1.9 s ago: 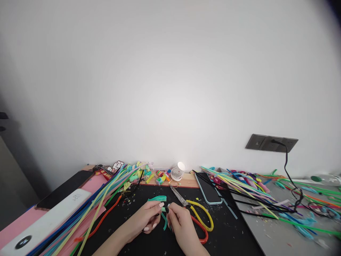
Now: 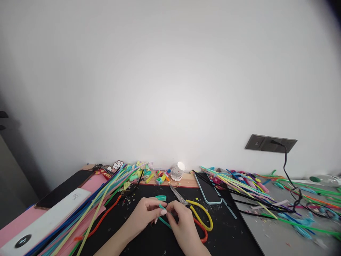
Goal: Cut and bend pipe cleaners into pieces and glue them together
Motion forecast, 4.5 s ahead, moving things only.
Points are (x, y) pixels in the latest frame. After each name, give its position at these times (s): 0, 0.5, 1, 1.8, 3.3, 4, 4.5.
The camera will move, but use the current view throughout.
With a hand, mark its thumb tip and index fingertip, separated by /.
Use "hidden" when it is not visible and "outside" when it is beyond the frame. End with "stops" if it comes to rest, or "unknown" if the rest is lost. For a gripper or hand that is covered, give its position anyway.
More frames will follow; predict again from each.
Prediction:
teal pipe cleaner piece: (163, 208) (161, 203) (161, 204) (165, 217) (167, 208) (168, 207) (167, 204)
left hand: (166, 209)/(167, 210) (165, 199)/(163, 208) (165, 200)/(162, 210) (168, 225)/(162, 231) (164, 208)/(163, 219) (166, 208)/(164, 217) (167, 204)/(166, 212)
right hand: (171, 213)/(168, 214) (171, 209)/(168, 214) (169, 214)/(167, 218) (167, 212)/(170, 222) (171, 207)/(170, 207) (171, 207)/(173, 216) (171, 208)/(172, 218)

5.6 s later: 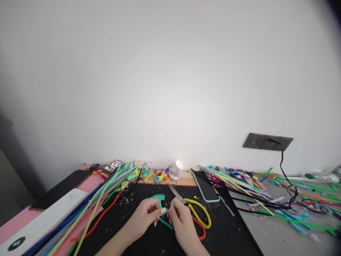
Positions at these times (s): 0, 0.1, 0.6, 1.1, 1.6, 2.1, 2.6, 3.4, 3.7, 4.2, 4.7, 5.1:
teal pipe cleaner piece: (161, 206) (162, 209) (163, 221) (160, 231) (165, 222) (167, 213) (165, 207) (164, 215) (163, 220) (165, 217) (166, 207) (164, 211)
left hand: (167, 209)/(160, 217) (167, 213)/(160, 220) (166, 231)/(159, 236) (162, 242)/(158, 246) (166, 232)/(161, 233) (166, 213)/(164, 225) (164, 208)/(161, 220) (167, 222)/(159, 226) (165, 227)/(159, 232) (165, 225)/(159, 228) (163, 208)/(159, 218) (164, 211)/(161, 220)
right hand: (169, 204)/(173, 216) (169, 205)/(174, 217) (164, 213)/(169, 225) (159, 219)/(167, 230) (166, 213)/(172, 222) (170, 203)/(175, 214) (168, 204)/(171, 211) (165, 209)/(170, 219) (164, 212)/(169, 222) (167, 214)/(172, 220) (171, 204)/(173, 213) (170, 208)/(172, 217)

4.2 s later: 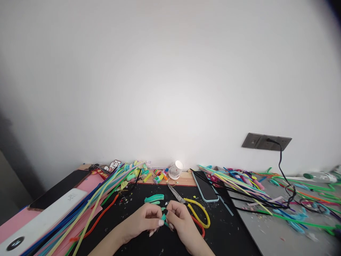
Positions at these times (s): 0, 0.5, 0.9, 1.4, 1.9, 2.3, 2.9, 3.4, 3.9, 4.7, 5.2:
teal pipe cleaner piece: (164, 217) (165, 207) (164, 211) (164, 210) (167, 204) stops
teal pipe cleaner piece: (166, 224) (166, 224) (166, 224) (166, 224) (166, 224) (159, 218) (161, 204) (158, 203) (163, 222) (166, 215) (167, 211)
left hand: (164, 224)/(158, 227) (163, 208)/(159, 218) (163, 211)/(160, 220) (163, 210)/(159, 222) (157, 196)/(159, 199) (156, 194)/(157, 196) (164, 201)/(160, 212) (162, 200)/(156, 210) (166, 232)/(159, 239) (166, 218)/(159, 225) (165, 211)/(159, 225)
right hand: (166, 214)/(171, 220) (170, 203)/(172, 212) (169, 207)/(171, 217) (168, 207)/(172, 218) (172, 209)/(165, 202) (171, 220)/(168, 220) (168, 214)/(163, 211) (169, 211)/(168, 215) (164, 212)/(170, 223) (171, 208)/(175, 218) (170, 204)/(177, 215)

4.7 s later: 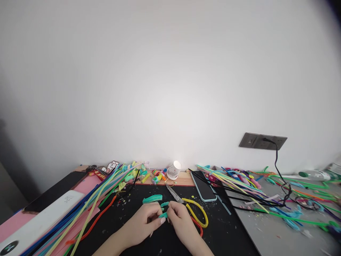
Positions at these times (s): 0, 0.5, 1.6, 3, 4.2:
teal pipe cleaner piece: (163, 215) (165, 211) (165, 207) (160, 221) (160, 221)
green pipe cleaner piece: (153, 199) (153, 199) (153, 199) (160, 201) (157, 202)
left hand: (164, 218)/(157, 225) (163, 211)/(157, 226) (155, 196)/(155, 201) (158, 201)/(160, 199) (158, 199)/(157, 207)
right hand: (169, 209)/(173, 218) (168, 204)/(174, 215) (171, 201)/(171, 212) (170, 203)/(166, 210) (166, 207)/(167, 216)

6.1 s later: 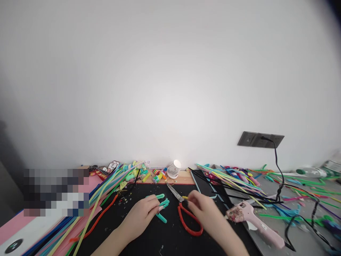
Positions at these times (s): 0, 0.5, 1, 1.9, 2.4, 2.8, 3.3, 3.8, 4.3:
pink hot glue gun: (253, 221) hidden hidden (228, 197) (226, 204) (229, 206) (233, 207) stops

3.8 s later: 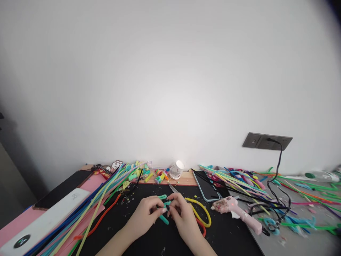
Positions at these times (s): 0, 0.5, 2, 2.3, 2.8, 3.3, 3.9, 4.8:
green pipe cleaner piece: (166, 204) (166, 204) (168, 212) (168, 217) (169, 213) (169, 209) (169, 215) (167, 216)
left hand: (165, 208)/(163, 214) (167, 207)/(159, 216) (168, 211)/(160, 222) (168, 221)/(161, 229) (169, 211)/(164, 219) (166, 205)/(163, 218) (154, 199)/(156, 200) (164, 200)/(165, 196)
right hand: (171, 207)/(168, 201) (174, 203)/(173, 197) (170, 204)/(175, 217) (169, 207)/(175, 220) (171, 204)/(176, 218) (172, 202)/(176, 217) (175, 205)/(171, 208) (174, 197)/(173, 205)

